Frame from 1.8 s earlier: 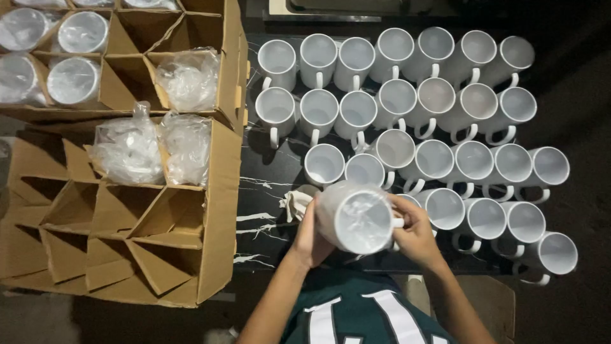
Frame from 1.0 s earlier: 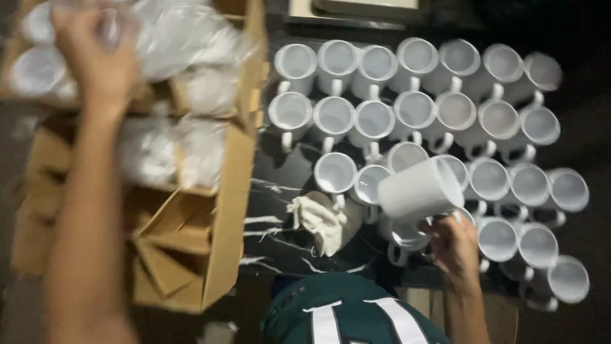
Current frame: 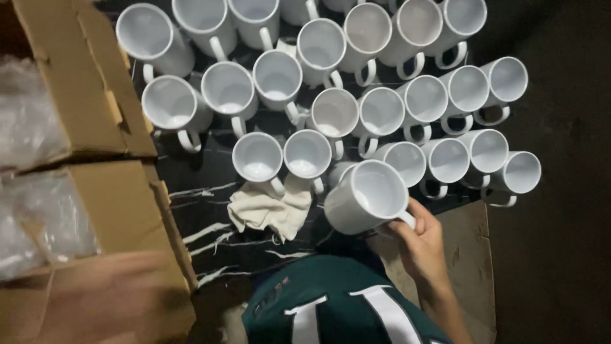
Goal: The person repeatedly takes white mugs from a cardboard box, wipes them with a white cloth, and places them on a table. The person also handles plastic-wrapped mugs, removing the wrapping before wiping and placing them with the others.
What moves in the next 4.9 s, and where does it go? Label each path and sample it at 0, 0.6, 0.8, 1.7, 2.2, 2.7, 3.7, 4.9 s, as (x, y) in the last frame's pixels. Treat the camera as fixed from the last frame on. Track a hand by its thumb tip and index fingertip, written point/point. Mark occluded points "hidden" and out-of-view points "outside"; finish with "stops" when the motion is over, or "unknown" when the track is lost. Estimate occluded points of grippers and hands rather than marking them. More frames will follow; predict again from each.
white mug: (368, 197) (276, 257) (242, 273) (367, 244) (376, 248) (374, 243) (364, 206) (345, 193)
white cloth: (270, 207) (270, 207) (256, 212) (414, 233) (415, 269) (372, 293) (358, 263) (387, 205)
right hand: (392, 224)/(391, 195) (329, 246)/(314, 236) (291, 252)/(286, 211) (379, 296)/(373, 261) (391, 304)/(379, 274) (414, 295)/(366, 258) (380, 266)/(364, 222) (392, 229)/(371, 219)

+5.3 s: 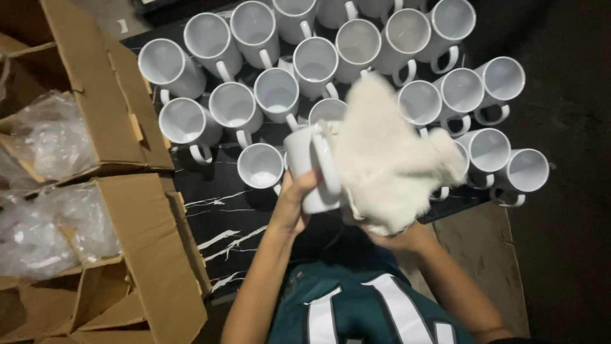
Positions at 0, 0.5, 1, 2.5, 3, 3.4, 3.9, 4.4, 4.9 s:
white mug: (313, 170) (302, 158) (327, 173) (210, 186) (205, 181) (209, 187) stops
white cloth: (391, 162) (372, 191) (383, 192) (229, 181) (243, 175) (281, 194) (295, 228) stops
left hand: (317, 175)/(318, 147) (273, 159)/(300, 140) (333, 174)/(318, 150) (213, 209)/(241, 179) (215, 199)/(238, 174) (246, 215)/(255, 207) (233, 226)/(217, 224) (205, 231)/(192, 229) (135, 179)/(97, 170)
right hand: (379, 206)/(370, 182) (335, 220)/(336, 208) (336, 236)/(329, 216) (219, 212)/(214, 204) (245, 201)/(237, 196) (288, 238)/(279, 227) (248, 221)/(252, 208) outside (9, 53)/outside

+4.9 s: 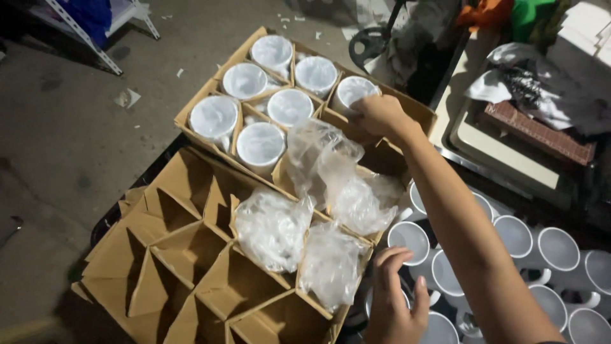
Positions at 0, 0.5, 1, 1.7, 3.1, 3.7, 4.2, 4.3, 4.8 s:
white mug: (355, 96) (398, 101) (433, 292) outside outside outside outside outside (498, 297)
clear plastic bag: (355, 96) (394, 104) (433, 292) outside outside (385, 209) (402, 90) (388, 116) (382, 122)
left hand: (421, 279)/(409, 253) (424, 250)/(411, 225) (389, 285)/(397, 256) (448, 336)/(486, 339) outside/(356, 341) (467, 164)/(470, 123) (396, 91)/(392, 88) (388, 112)/(382, 109) (405, 120)/(390, 121)
right hand: (360, 122)/(354, 114) (386, 129)/(400, 119) outside outside outside outside outside outside (522, 333)/(537, 331)

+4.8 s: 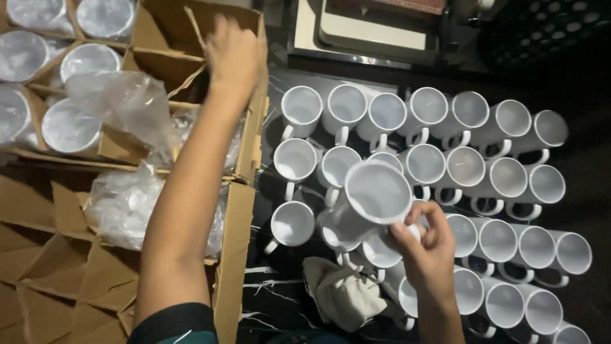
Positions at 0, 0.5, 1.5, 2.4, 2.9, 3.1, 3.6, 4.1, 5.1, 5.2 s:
white mug: (370, 201) (324, 148) (315, 295) outside (382, 296) (394, 298) (389, 296) (374, 282) (357, 288) (357, 287)
white cloth: (344, 293) (344, 293) (366, 301) (361, 325) (415, 289) (417, 280) (350, 321) (364, 330) (376, 292) (389, 274)
left hand: (255, 39)/(243, 45) (281, 65)/(253, 73) (303, 301)/(311, 269) (326, 323)/(339, 282) (356, 300)/(359, 267) (373, 295)/(372, 255) (359, 315)/(385, 253) (354, 281)/(369, 252) (333, 274)/(359, 259) (330, 276)/(353, 258)
right hand: (396, 224)/(409, 217) (345, 161)/(357, 157) (376, 289)/(369, 268) outside/(416, 343) outside/(379, 295) outside/(363, 316) outside/(387, 300) (451, 329)/(390, 294) (412, 308)/(402, 281) (402, 314)/(412, 284)

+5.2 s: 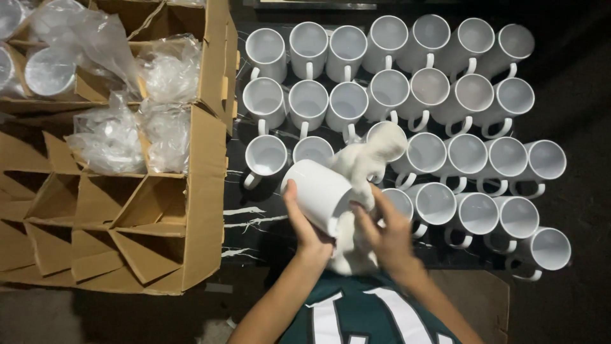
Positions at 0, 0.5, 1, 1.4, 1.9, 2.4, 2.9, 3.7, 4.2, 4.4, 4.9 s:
white mug: (318, 196) (357, 208) (325, 217) (328, 228) (341, 227) (339, 222) (295, 220) (283, 196) (277, 200) stops
white cloth: (361, 196) (344, 239) (329, 277) (346, 271) (345, 267) (336, 264) (312, 272) (305, 231) (312, 221) (323, 225) (307, 223)
left hand: (289, 184)/(316, 174) (354, 198)/(344, 175) (298, 207)/(327, 197) (305, 206)/(335, 217) (324, 203)/(346, 217) (317, 209)/(343, 222) (299, 227)/(316, 235) (283, 206)/(254, 202) (302, 242)/(285, 220) (298, 254)/(283, 228) (40, 105)/(36, 92)
right hand: (359, 211)/(368, 185) (350, 235)/(344, 220) (339, 240)/(330, 230) (357, 249)/(359, 237) (358, 261)/(351, 218) (351, 255)/(346, 235) (314, 257)/(300, 237) (307, 228)/(298, 203) (327, 246)/(309, 219) (309, 236)/(293, 207) (62, 100)/(48, 86)

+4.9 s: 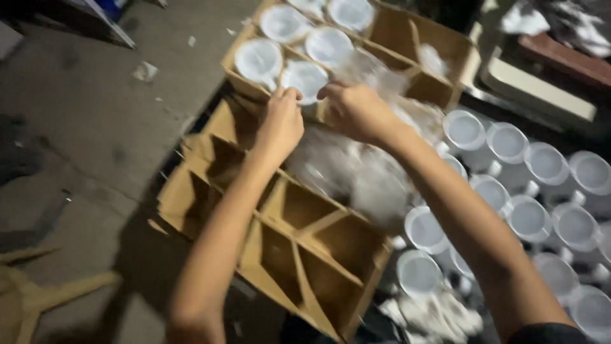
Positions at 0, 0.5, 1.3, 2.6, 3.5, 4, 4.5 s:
white mug: (304, 82) (307, 80) (327, 64) (493, 144) (474, 210) (515, 262) (524, 271)
clear plastic bag: (304, 82) (307, 80) (337, 72) (297, 48) (324, 105) stops
left hand: (299, 112)/(302, 101) (286, 80)/(284, 77) (279, 40)/(283, 69) (251, 4)/(242, 4) (332, 93)/(337, 78) (505, 196)/(490, 215) (493, 228)/(487, 241)
right hand: (328, 119)/(323, 104) (322, 109)/(317, 111) (380, 109)/(393, 108) (546, 163)/(517, 147) (498, 231)/(519, 204) (532, 291)/(553, 263) (464, 336)/(464, 315)

